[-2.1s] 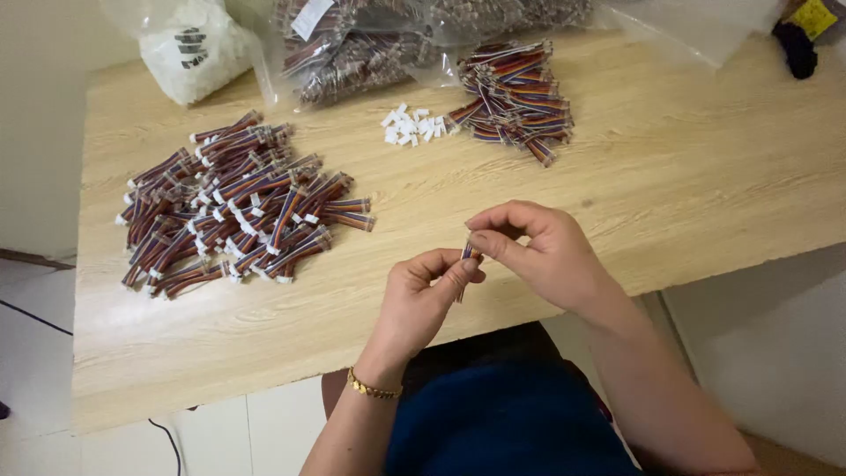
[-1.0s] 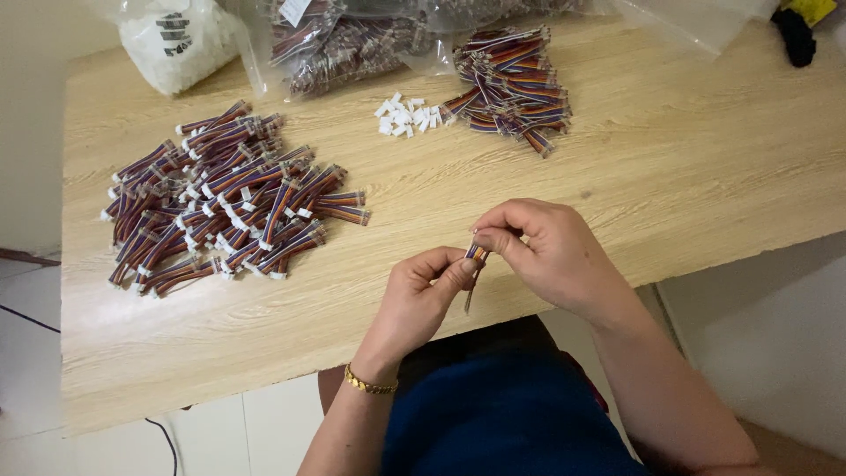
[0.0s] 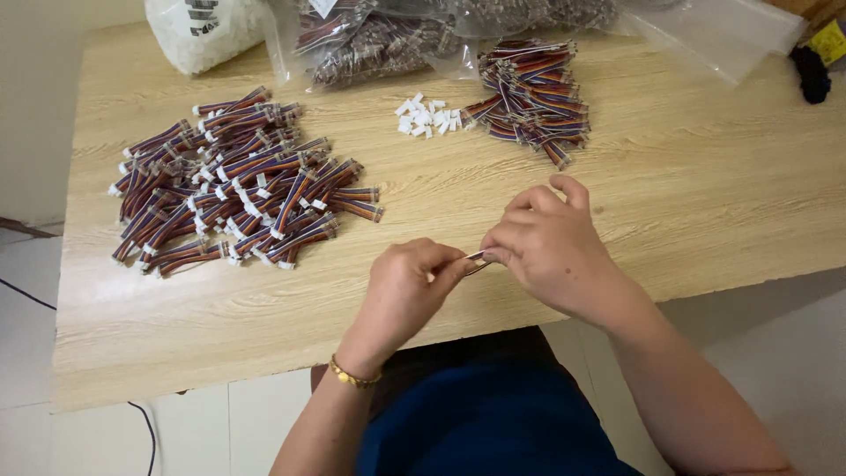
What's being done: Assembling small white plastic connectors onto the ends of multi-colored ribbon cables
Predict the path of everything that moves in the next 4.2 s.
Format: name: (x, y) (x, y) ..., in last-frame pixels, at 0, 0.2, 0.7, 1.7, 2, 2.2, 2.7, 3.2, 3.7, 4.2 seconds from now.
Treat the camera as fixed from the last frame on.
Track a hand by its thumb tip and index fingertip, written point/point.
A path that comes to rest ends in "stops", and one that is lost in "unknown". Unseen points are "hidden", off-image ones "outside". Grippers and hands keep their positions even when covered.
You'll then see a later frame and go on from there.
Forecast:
multi-colored ribbon cable: (477, 259) (473, 257) (468, 255) (492, 196) (496, 191) (500, 200) (492, 266) (491, 280) stops
small white plastic connector: hidden hidden hidden hidden (413, 134) (428, 150) (445, 264) (443, 280) (447, 271) (452, 275)
left hand: (469, 260)/(468, 262) (456, 262)/(458, 264) (457, 256)/(460, 256) (423, 140)/(417, 133) (420, 137)/(415, 134) (434, 157)/(429, 152) (459, 268)/(450, 256) (458, 285)/(449, 274) (440, 273)/(448, 255) (445, 279)/(455, 259)
right hand: (483, 249)/(494, 248) (489, 250)/(500, 251) (472, 250)/(476, 256) (485, 196)/(484, 203) (488, 191)/(487, 198) (488, 198)/(487, 207) (476, 262)/(475, 270) (475, 277)/(476, 285) (479, 277)/(484, 286) (477, 283)/(486, 292)

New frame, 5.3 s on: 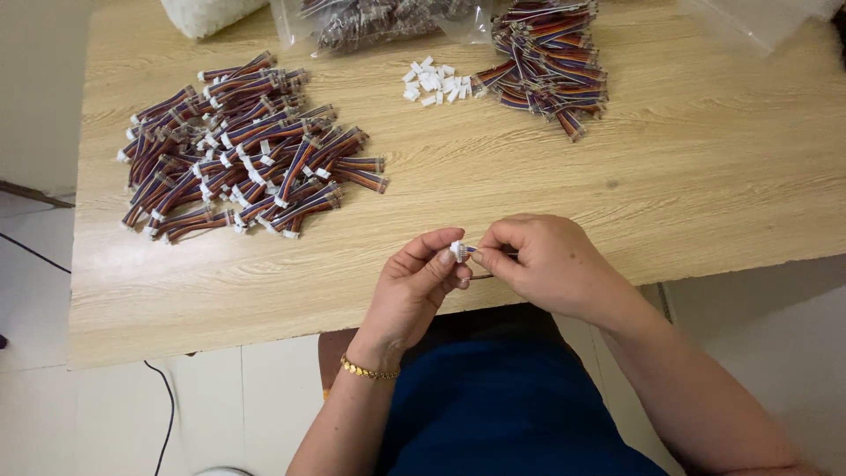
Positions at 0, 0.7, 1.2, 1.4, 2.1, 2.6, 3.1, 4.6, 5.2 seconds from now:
multi-colored ribbon cable: (494, 258) (495, 259) (491, 256) (491, 254) (489, 254) (489, 254) (489, 254) (475, 251) (471, 248)
small white plastic connector: (457, 251) (456, 254) (453, 250) (452, 250) (450, 248) (452, 249) (450, 250) (448, 245) (444, 239)
right hand: (482, 256)/(490, 263) (478, 258)/(493, 264) (479, 255)/(491, 263) (475, 252)/(490, 260) (473, 253)/(485, 261) (472, 255)/(483, 261) (471, 251)/(485, 262) (466, 245)/(479, 250) (461, 245)/(474, 250)

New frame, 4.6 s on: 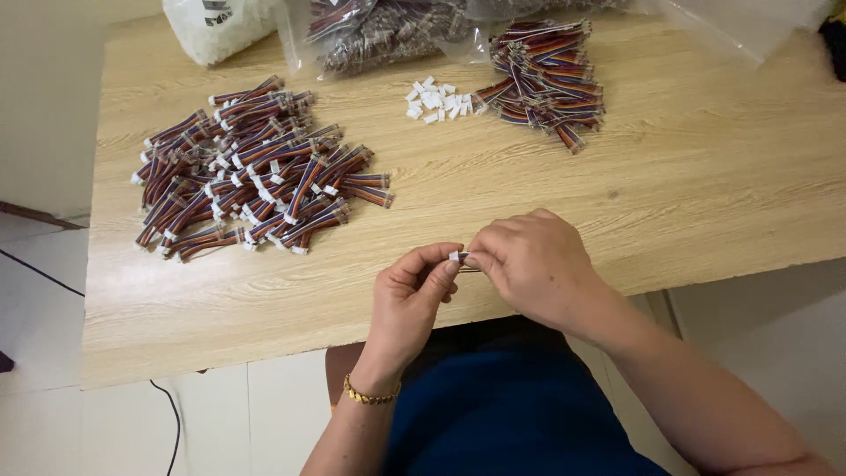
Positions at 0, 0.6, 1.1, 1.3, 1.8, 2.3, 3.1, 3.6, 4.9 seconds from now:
multi-colored ribbon cable: (481, 262) (478, 259) (480, 256) (480, 256) (471, 226) (480, 224) (472, 234) stops
small white plastic connector: (455, 257) (450, 251) (455, 252) (457, 252) (439, 221) (444, 212) (446, 231) (438, 228) (443, 236)
left hand: (454, 263)/(456, 248) (448, 258)/(453, 246) (455, 260)/(458, 250) (457, 258)/(461, 247) (429, 219)/(436, 209) (441, 228)/(448, 232) (442, 227)/(443, 217) (432, 228)/(440, 219) (437, 234)/(445, 225)
right hand: (473, 256)/(485, 261) (468, 256)/(481, 261) (470, 251)/(481, 258) (471, 250)/(485, 256) (484, 229)/(481, 240) (489, 226)/(486, 232) (471, 238)/(479, 249) (466, 256)/(470, 256) (475, 243)/(483, 255)

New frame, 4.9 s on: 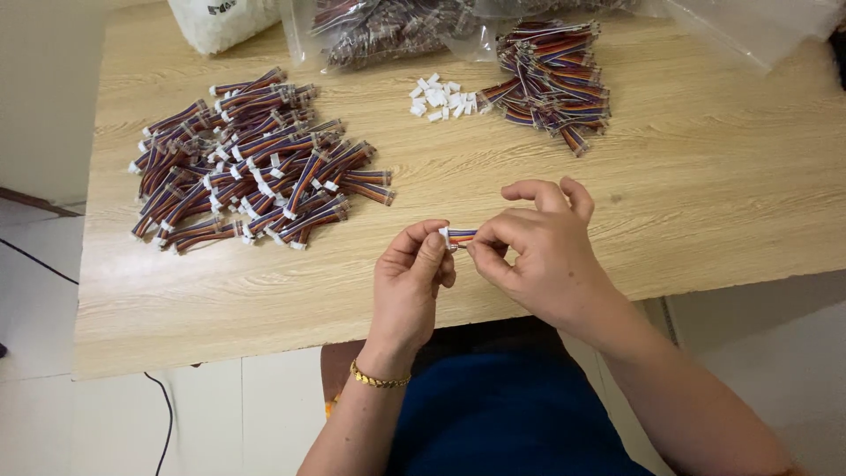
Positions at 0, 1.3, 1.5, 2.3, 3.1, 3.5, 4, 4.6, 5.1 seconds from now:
multi-colored ribbon cable: (469, 238) (462, 236) (465, 236) (464, 227) (467, 216) (466, 219) (357, 160) hidden hidden
small white plastic connector: (444, 237) (437, 234) (441, 235) (442, 226) (449, 216) (449, 220) (338, 161) hidden hidden
left hand: (438, 234)/(446, 225) (431, 236)/(437, 227) (436, 239)/(440, 228) (438, 229)/(441, 221) (446, 219)/(447, 210) (447, 224)/(448, 214) (338, 168)/(336, 157) (402, 215)/(397, 192) (410, 231)/(409, 213)
right hand: (476, 245)/(484, 257) (472, 241)/(482, 251) (477, 242)/(485, 251) (469, 236)/(477, 244) (475, 222)/(482, 230) (472, 224)/(480, 236) (563, 152)/(565, 134) (586, 131)/(585, 127) (578, 135)/(579, 133)

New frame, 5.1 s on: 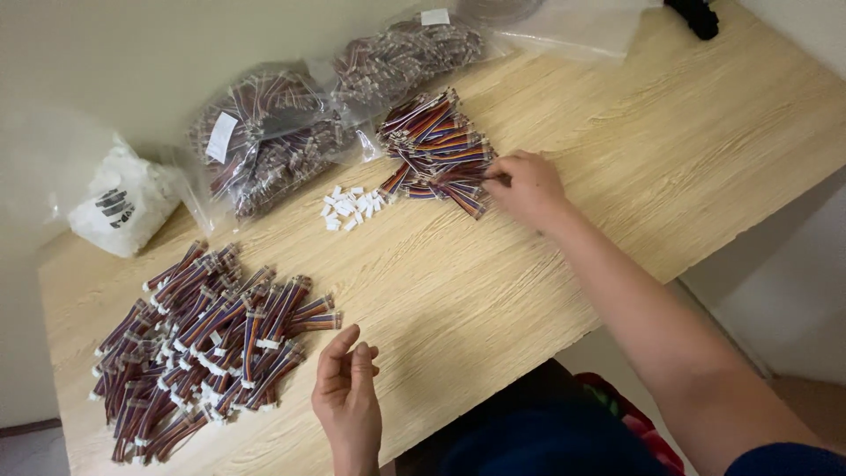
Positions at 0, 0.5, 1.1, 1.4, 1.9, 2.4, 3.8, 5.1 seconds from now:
multi-colored ribbon cable: (468, 177) (474, 177) (427, 347) (428, 344) (430, 346) (436, 352) (436, 355) (444, 296)
left hand: (363, 349)/(356, 331) (393, 346)/(382, 324) (417, 364)/(417, 330) (417, 359)/(427, 362) (426, 358)/(436, 353) (435, 357)/(444, 360) (420, 366)/(423, 367) (351, 249)/(348, 242)
right hand: (484, 184)/(485, 180) (495, 178)/(492, 174) (457, 355)/(442, 367) (451, 367)/(427, 302) (440, 331)/(434, 323) (444, 337)/(438, 329) (448, 343)/(465, 338) (430, 294)/(439, 305)

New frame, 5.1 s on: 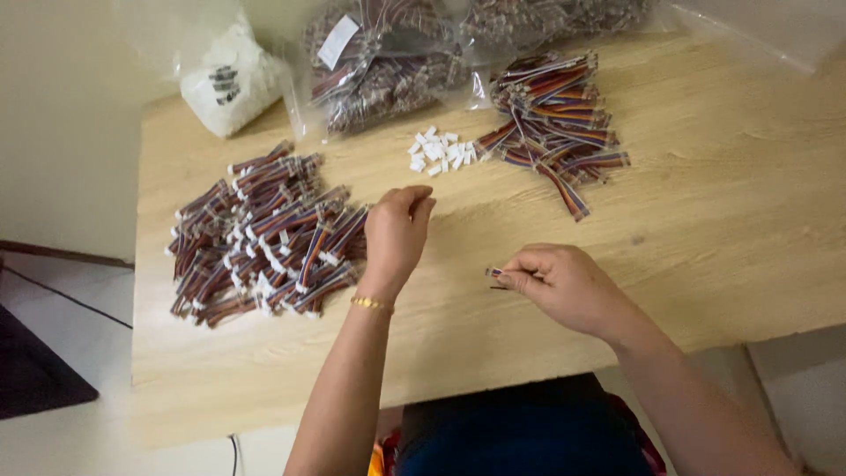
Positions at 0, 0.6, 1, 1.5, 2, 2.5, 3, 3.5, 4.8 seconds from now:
multi-colored ribbon cable: (513, 276) (527, 244) (522, 280) (513, 326) (507, 336) stops
small white plastic connector: hidden hidden (467, 257) (476, 313) (472, 318) stops
left hand: (430, 199)/(428, 191) (441, 180)/(436, 176) (462, 258)/(468, 247) (463, 314)/(474, 292) (458, 318)/(471, 298) stops
right hand: (500, 270)/(504, 284) (514, 247)/(517, 259) (501, 285)/(506, 292) (502, 329)/(504, 340) (493, 339)/(498, 349) (492, 342)/(499, 353) (492, 343)/(498, 352) (487, 335)/(500, 345) (484, 331)/(498, 340)

